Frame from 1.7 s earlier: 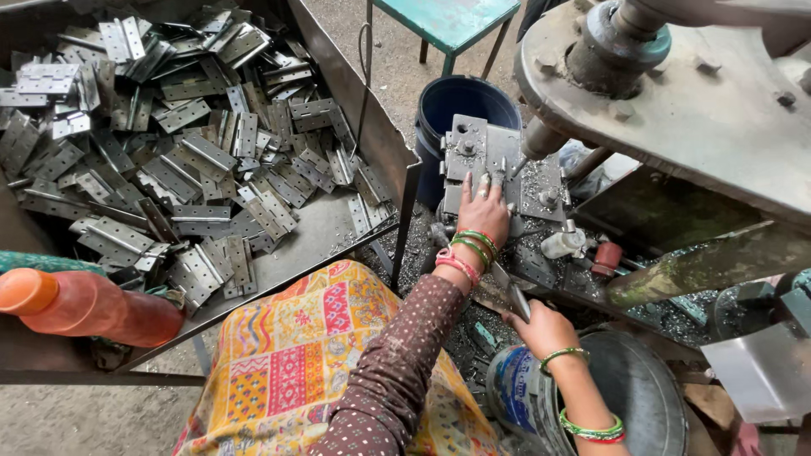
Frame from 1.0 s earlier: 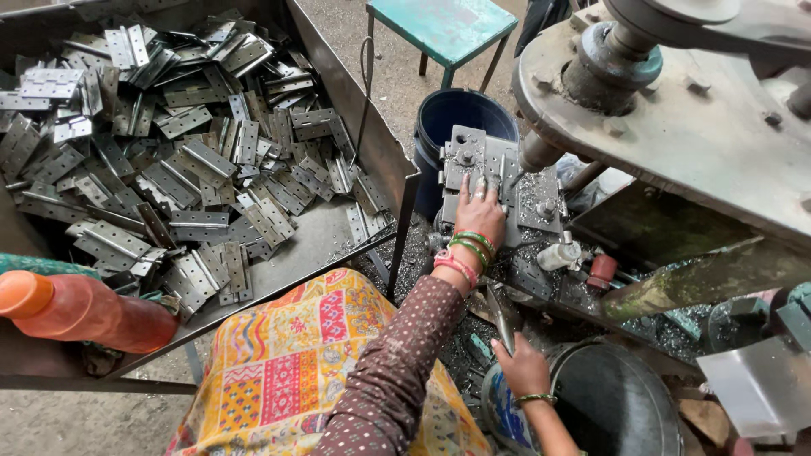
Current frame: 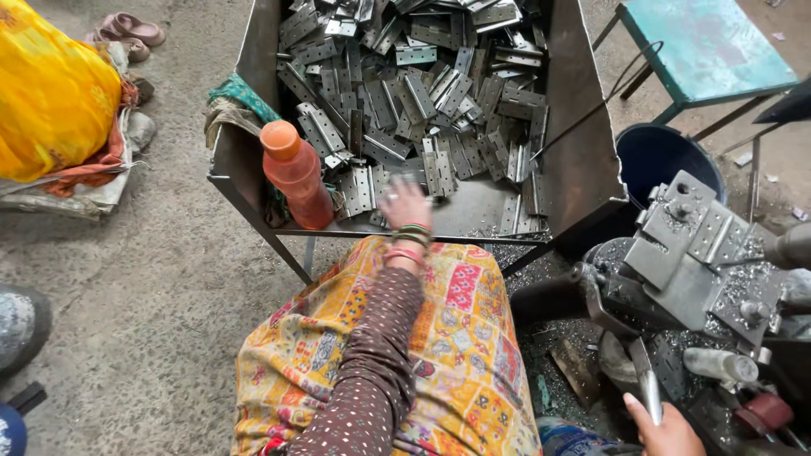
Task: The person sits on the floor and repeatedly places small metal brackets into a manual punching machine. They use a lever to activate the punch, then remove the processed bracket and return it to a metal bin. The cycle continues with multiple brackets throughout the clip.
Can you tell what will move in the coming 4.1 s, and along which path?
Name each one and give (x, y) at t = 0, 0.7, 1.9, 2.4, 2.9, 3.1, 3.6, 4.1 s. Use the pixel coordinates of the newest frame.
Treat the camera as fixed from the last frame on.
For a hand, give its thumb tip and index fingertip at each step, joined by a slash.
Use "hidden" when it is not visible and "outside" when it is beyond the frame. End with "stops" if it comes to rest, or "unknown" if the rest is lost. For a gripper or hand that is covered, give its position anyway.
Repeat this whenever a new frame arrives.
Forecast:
metal lever handle: (648, 384) (635, 388) (628, 383) (596, 389) (597, 390) (623, 386) (621, 385) (629, 388)
perforated steel hinge: (711, 236) (711, 236) (711, 236) (716, 229) (724, 218) (726, 212) hidden hidden
perforated steel hinge: (360, 190) (443, 167) (681, 288) (687, 276) (696, 266) (700, 255) (710, 237) (702, 246)
left hand: (433, 200)/(409, 174) (424, 190)/(420, 171) (661, 316)/(657, 287) (662, 301)/(656, 283) (668, 287)/(660, 280) (665, 283)/(660, 278) (677, 279)/(664, 270) (662, 289)/(654, 283)
right hand: (627, 397)/(643, 425) (617, 396)/(633, 421) (608, 387)/(631, 408) (578, 399)/(597, 413) (579, 399)/(602, 411) (600, 397)/(619, 415) (596, 397)/(616, 417) (616, 389)/(635, 406)

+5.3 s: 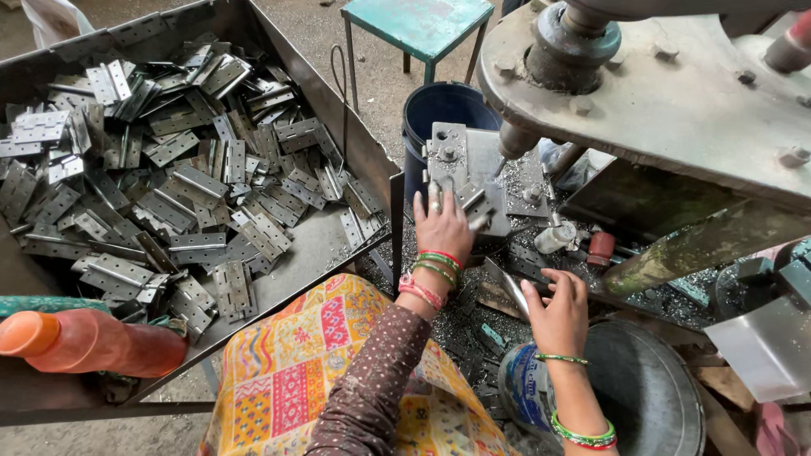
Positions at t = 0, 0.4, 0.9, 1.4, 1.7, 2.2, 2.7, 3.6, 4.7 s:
metal lever handle: (516, 294) (516, 293) (507, 310) (509, 310) (507, 313) (509, 313) (534, 288) (536, 286) (516, 297)
perforated steel hinge: (470, 205) (490, 200) (488, 186) (487, 183) (487, 165) (488, 153) stops
perforated steel hinge: (233, 289) (233, 289) (233, 289) (233, 289) (233, 289) (233, 289) (233, 289) (237, 272) (488, 194)
left hand: (484, 221)/(458, 197) (500, 220)/(484, 202) (494, 217)/(483, 204) (491, 212)/(487, 205) (490, 199)/(485, 196) (494, 193)/(487, 192) (344, 239)/(337, 229) (241, 277)/(237, 274) (493, 222)/(485, 209)
right hand: (525, 282)/(546, 272) (523, 287)/(542, 275) (500, 334)/(525, 320) (499, 328)/(520, 324) (501, 327)/(524, 323) (503, 325)/(524, 327) (523, 304)/(547, 314) (525, 305)/(550, 311) (504, 311)/(529, 314)

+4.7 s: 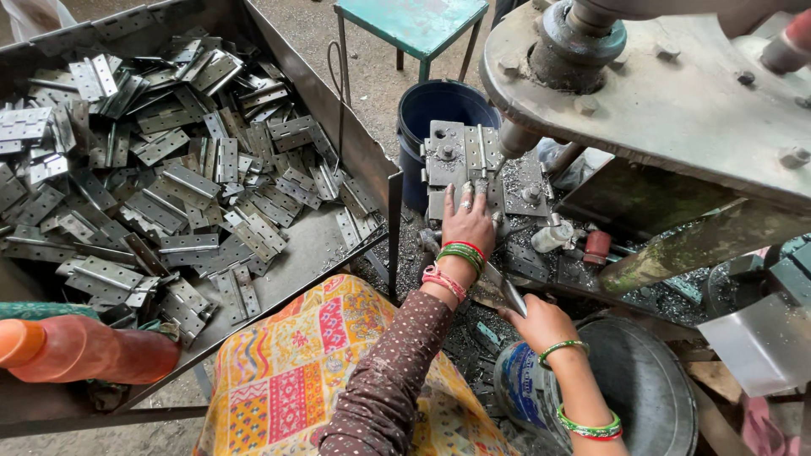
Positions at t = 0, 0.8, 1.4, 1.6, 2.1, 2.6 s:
metal lever handle: (513, 296) (506, 317) (503, 313) (514, 297) (516, 296) (509, 288)
perforated steel hinge: (487, 194) (486, 177) (483, 156) (484, 156) (483, 164) (496, 213)
left hand: (490, 222)/(483, 209) (489, 205)/(483, 193) (485, 198)/(478, 194) (489, 197)/(482, 194) (487, 212)/(482, 207) (504, 227)/(505, 220)
right hand: (502, 310)/(526, 313) (496, 329)/(515, 328) (494, 330)/(517, 328) (503, 318)/(528, 318) (506, 307)/(526, 307) (516, 291)/(533, 280)

